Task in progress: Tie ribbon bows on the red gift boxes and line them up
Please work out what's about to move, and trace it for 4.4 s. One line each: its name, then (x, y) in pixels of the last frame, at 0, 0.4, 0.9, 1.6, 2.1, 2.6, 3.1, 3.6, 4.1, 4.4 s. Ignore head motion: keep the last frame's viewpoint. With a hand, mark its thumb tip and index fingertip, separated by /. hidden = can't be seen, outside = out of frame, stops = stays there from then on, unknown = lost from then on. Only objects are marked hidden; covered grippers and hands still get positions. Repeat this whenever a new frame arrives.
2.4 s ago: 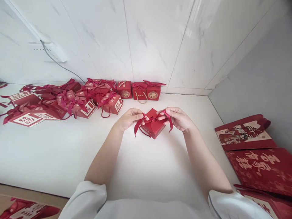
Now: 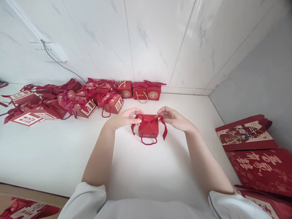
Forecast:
left hand: (142, 121)/(144, 114) (140, 122)/(139, 126) (141, 121)/(141, 124) (147, 120)/(150, 118) (149, 120)/(148, 116) (150, 125)/(152, 125) (148, 118)/(148, 125) (149, 124)/(151, 122) (145, 121)/(152, 119) (146, 122)/(149, 123)
right hand: (162, 120)/(158, 114) (160, 120)/(164, 125) (160, 119)/(162, 124) (158, 119)/(154, 120) (153, 122)/(153, 119) (150, 122)/(152, 115) (150, 120)/(151, 121) (152, 122)/(149, 125) (154, 120)/(154, 122) (153, 116)/(152, 119)

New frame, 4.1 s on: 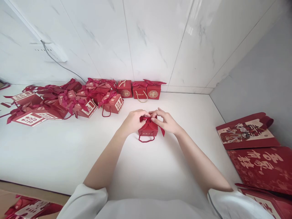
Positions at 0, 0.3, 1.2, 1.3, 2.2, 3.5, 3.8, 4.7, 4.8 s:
left hand: (145, 120)/(152, 118) (146, 121)/(149, 122) (144, 119)/(146, 120) (145, 117)/(145, 120) (138, 123)/(137, 128) (141, 120)/(143, 116) (144, 124)/(144, 120) (140, 119)/(136, 126) (139, 119)/(135, 126)
right hand: (153, 119)/(153, 121) (153, 115)/(152, 118) (150, 121)/(150, 122) (150, 121)/(150, 123) (159, 118)/(160, 120) (163, 138)/(165, 142) (163, 120)/(159, 117) (158, 119)/(157, 124) (158, 119)/(158, 124)

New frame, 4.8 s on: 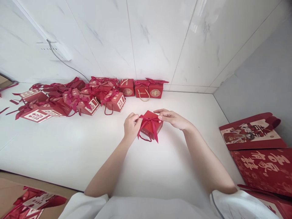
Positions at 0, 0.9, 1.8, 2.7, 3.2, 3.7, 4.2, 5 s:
small red gift box with ribbon: (151, 125) (151, 125) (151, 126) (153, 127) (153, 128) (155, 133) (154, 133) (153, 127)
right hand: (159, 117)/(159, 122) (160, 118)/(159, 124) (158, 113)/(155, 118) (156, 115)/(157, 123) (157, 117)/(156, 126) (158, 120)/(156, 127) (161, 120)/(161, 127) (160, 113)/(160, 122)

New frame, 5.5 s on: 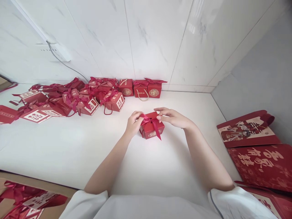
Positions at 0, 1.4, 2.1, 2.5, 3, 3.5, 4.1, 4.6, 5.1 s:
small red gift box with ribbon: (152, 125) (153, 125) (153, 125) (151, 125) (150, 127) (151, 115) (152, 121) (152, 116) (153, 114)
left hand: (144, 117)/(146, 118) (151, 123)/(151, 122) (144, 120)/(144, 119) (145, 113)/(145, 115) (144, 119)/(145, 123) (143, 105)/(148, 112) (144, 109)/(140, 111) (142, 108)/(141, 116) (141, 107)/(143, 115)
right hand: (157, 118)/(157, 122) (156, 121)/(159, 125) (162, 120)/(159, 115) (156, 115)/(154, 114) (152, 116)/(151, 113) (156, 107)/(155, 102) (159, 108)/(160, 110) (161, 106)/(160, 114) (164, 106)/(161, 111)

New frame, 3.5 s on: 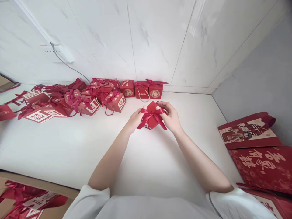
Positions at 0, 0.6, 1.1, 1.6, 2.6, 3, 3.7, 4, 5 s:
small red gift box with ribbon: (152, 116) (153, 122) (153, 117) (154, 115) (153, 119) (151, 122) (152, 120) (153, 119) (152, 121)
left hand: (145, 106)/(150, 113) (146, 110)/(141, 112) (144, 108)/(142, 117) (143, 108)/(145, 116) (146, 111)/(144, 120) (143, 121)/(147, 115) (149, 118)/(151, 116) stops
right hand: (158, 107)/(157, 103) (161, 109)/(161, 111) (163, 107)/(161, 115) (165, 107)/(162, 112) (162, 109)/(164, 119) (159, 118)/(156, 116) (149, 129)/(145, 128) (149, 129)/(146, 130) (158, 119)/(159, 123)

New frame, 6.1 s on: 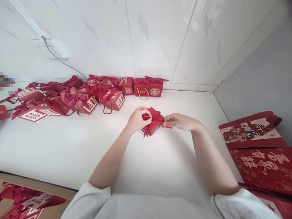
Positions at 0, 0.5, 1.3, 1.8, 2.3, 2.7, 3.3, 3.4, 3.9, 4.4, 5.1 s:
left hand: (150, 119)/(151, 118) (141, 116)/(141, 117) (145, 122)/(147, 112) (138, 121)/(138, 118) (129, 116)/(133, 117) (147, 121)/(148, 120) (147, 123)/(150, 120) stops
right hand: (163, 124)/(170, 128) (167, 113)/(162, 114) (159, 120)/(154, 113) (164, 117)/(163, 119) (161, 116)/(156, 117) (152, 117)/(153, 122) (156, 124)/(155, 123) (156, 127)/(154, 123) (155, 123)/(153, 122) (156, 121)/(152, 123) (160, 120)/(159, 123)

